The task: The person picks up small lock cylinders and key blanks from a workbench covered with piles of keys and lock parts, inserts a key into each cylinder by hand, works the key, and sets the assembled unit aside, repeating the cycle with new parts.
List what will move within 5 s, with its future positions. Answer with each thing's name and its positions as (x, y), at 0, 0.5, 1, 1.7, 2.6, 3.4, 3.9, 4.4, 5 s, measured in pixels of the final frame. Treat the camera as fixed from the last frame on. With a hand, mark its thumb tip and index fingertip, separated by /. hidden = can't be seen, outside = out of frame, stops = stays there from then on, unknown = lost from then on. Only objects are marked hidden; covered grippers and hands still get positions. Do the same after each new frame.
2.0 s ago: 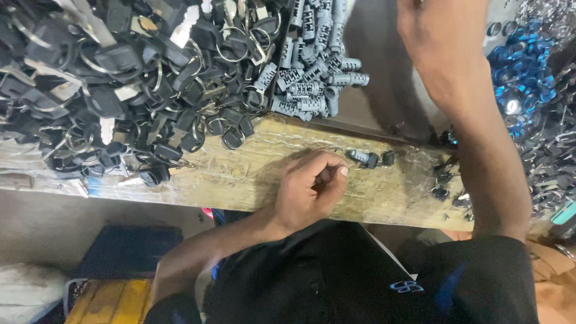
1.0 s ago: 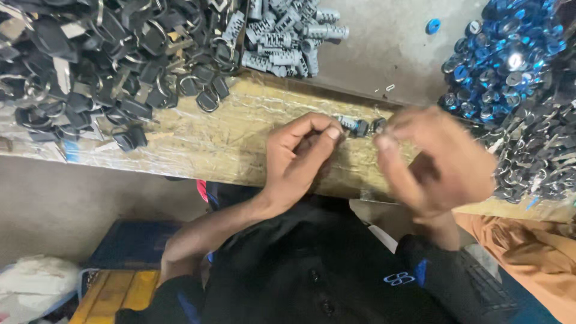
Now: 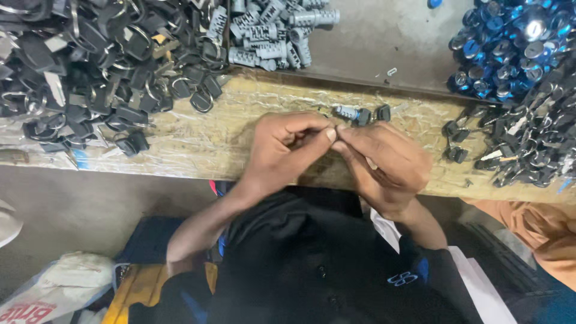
pair of black keys with a lock cylinder attached: (363, 115) (363, 115) (363, 115) (363, 115) (363, 115) (363, 115) (363, 115) (363, 115) (384, 136)
grey lock cylinder: hidden (383, 24) (381, 140) (377, 158) (341, 127) (321, 130) (366, 163) (346, 153) (320, 140)
blue lock cap: (435, 3) hidden hidden hidden hidden hidden (376, 160) (358, 152) (332, 141)
tiny metal lock shutter with spring: (336, 129) (323, 116) (375, 141) hidden hidden hidden hidden hidden hidden
left hand: (330, 132)/(336, 128) (318, 118)/(317, 124) (366, 143)/(372, 157) (375, 152)/(365, 152) (337, 128)/(338, 123) (321, 124)/(322, 119) (360, 160)/(361, 155) (353, 190)/(355, 185) (328, 146)/(331, 135)
right hand: (339, 143)/(344, 128) (378, 40)/(384, 8) (377, 146)/(389, 132) (377, 161)/(388, 148) (443, 60)/(445, 62) (431, 52)/(433, 62) (374, 159)/(383, 156) (336, 192)/(352, 179) (391, 137)/(402, 124)

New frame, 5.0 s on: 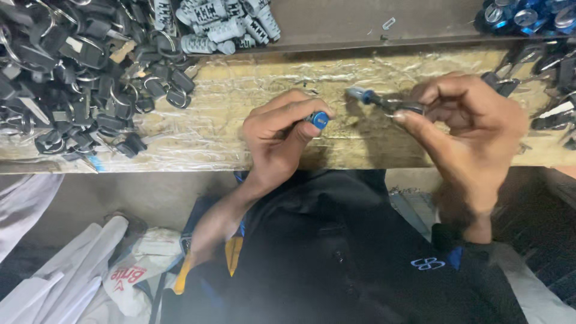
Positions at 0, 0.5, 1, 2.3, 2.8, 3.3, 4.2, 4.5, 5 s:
pair of black keys with a lock cylinder attached: (389, 103) (372, 141) (359, 137) hidden hidden hidden hidden hidden hidden
grey lock cylinder: (314, 118) (327, 137) (331, 145) hidden hidden hidden hidden hidden hidden
blue lock cap: (320, 120) (332, 137) (336, 145) hidden hidden hidden hidden hidden hidden
tiny metal lock shutter with spring: hidden hidden hidden hidden hidden hidden (374, 125) (371, 127) (349, 113)
left hand: (324, 123)/(328, 111) (337, 145)/(339, 126) (338, 145)/(338, 129) (341, 113)/(352, 106) (324, 96)/(324, 92) (326, 94)/(328, 97) (365, 131)/(358, 129) (364, 135)/(356, 131) (344, 113)/(345, 110)
right hand: (400, 102)/(412, 84) (372, 149)/(384, 139) (362, 143)/(374, 139) (357, 110)/(351, 101) unknown

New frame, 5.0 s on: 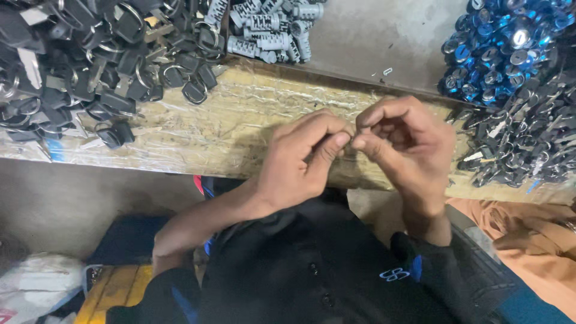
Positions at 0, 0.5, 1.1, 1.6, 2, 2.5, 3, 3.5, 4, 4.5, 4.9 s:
grey lock cylinder: hidden hidden hidden hidden hidden hidden (375, 10) (367, 147) (363, 152) (361, 151) (326, 135)
tiny metal lock shutter with spring: (352, 138) hidden hidden (352, 141) (351, 150) (333, 125) (327, 115) (364, 139) hidden hidden hidden
left hand: (345, 137)/(347, 135) (327, 122)/(327, 125) (327, 112)/(325, 115) (341, 139)/(350, 139) (339, 149)/(348, 146) (325, 127)/(331, 127) (324, 116)/(327, 121) (352, 139)/(353, 152) (354, 144)/(348, 149) (360, 143)/(361, 137) (327, 129)/(332, 120)

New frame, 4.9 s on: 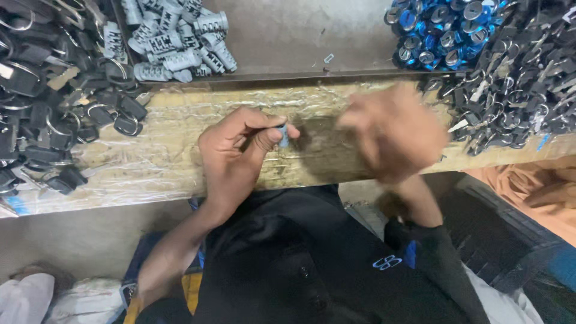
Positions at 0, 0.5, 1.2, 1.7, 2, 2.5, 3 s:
grey lock cylinder: (283, 136) (285, 127) (285, 122) (280, 116) (295, 132) (303, 187) (322, 168)
blue lock cap: hidden hidden hidden outside (320, 104) (310, 179) (327, 167)
left hand: (283, 128)/(284, 119) (284, 128)/(282, 121) (284, 122)/(281, 117) (276, 115)/(277, 109) (290, 128)/(290, 122) (306, 180)/(309, 168) (332, 164)/(334, 158)

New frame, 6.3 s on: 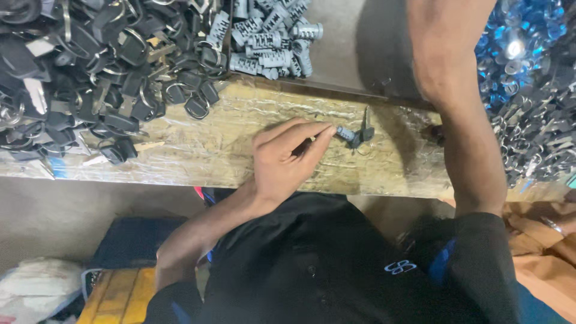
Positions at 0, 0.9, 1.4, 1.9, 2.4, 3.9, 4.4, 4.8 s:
tiny metal lock shutter with spring: hidden (363, 155) (354, 161) (319, 122) (320, 129) (349, 164) (351, 161) (353, 159)
left hand: (329, 133)/(329, 125) (356, 156)/(355, 150) (347, 158)/(343, 154) (316, 123)/(317, 124) (313, 130)/(317, 135) (343, 168)/(345, 155) (311, 134)/(313, 134) (321, 131)/(322, 138)
right hand: outside (374, 153)/(369, 148) (358, 154)/(364, 147) unknown

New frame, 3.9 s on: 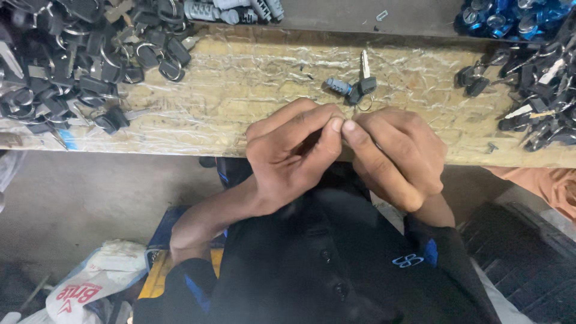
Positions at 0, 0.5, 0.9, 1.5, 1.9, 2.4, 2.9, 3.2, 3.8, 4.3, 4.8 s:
grey lock cylinder: hidden hidden hidden (365, 125) (360, 124) (356, 125) (321, 110) (327, 108) (318, 96) (331, 164) (325, 132)
blue lock cap: hidden hidden hidden hidden hidden hidden hidden hidden outside (336, 154) (329, 130)
tiny metal lock shutter with spring: (345, 120) (349, 117) (352, 115) (357, 112) hidden hidden hidden hidden hidden hidden hidden
left hand: (337, 124)/(338, 109) (309, 95)/(310, 95) (317, 89)/(319, 97) (349, 115)/(351, 125) (351, 120)/(347, 118) (356, 130)/(352, 114) (318, 109)/(316, 103) (322, 108)/(322, 99) (314, 93)/(313, 87) (332, 154)/(326, 141) (334, 131)/(334, 118)
right hand: (362, 134)/(359, 122) (339, 12)/outside (396, 19)/outside (361, 131)/(375, 111) (359, 132)/(372, 119) (349, 127)/(365, 120) outside outside (397, 7)/(392, 0) (339, 165)/(346, 146) (346, 131)/(356, 113)

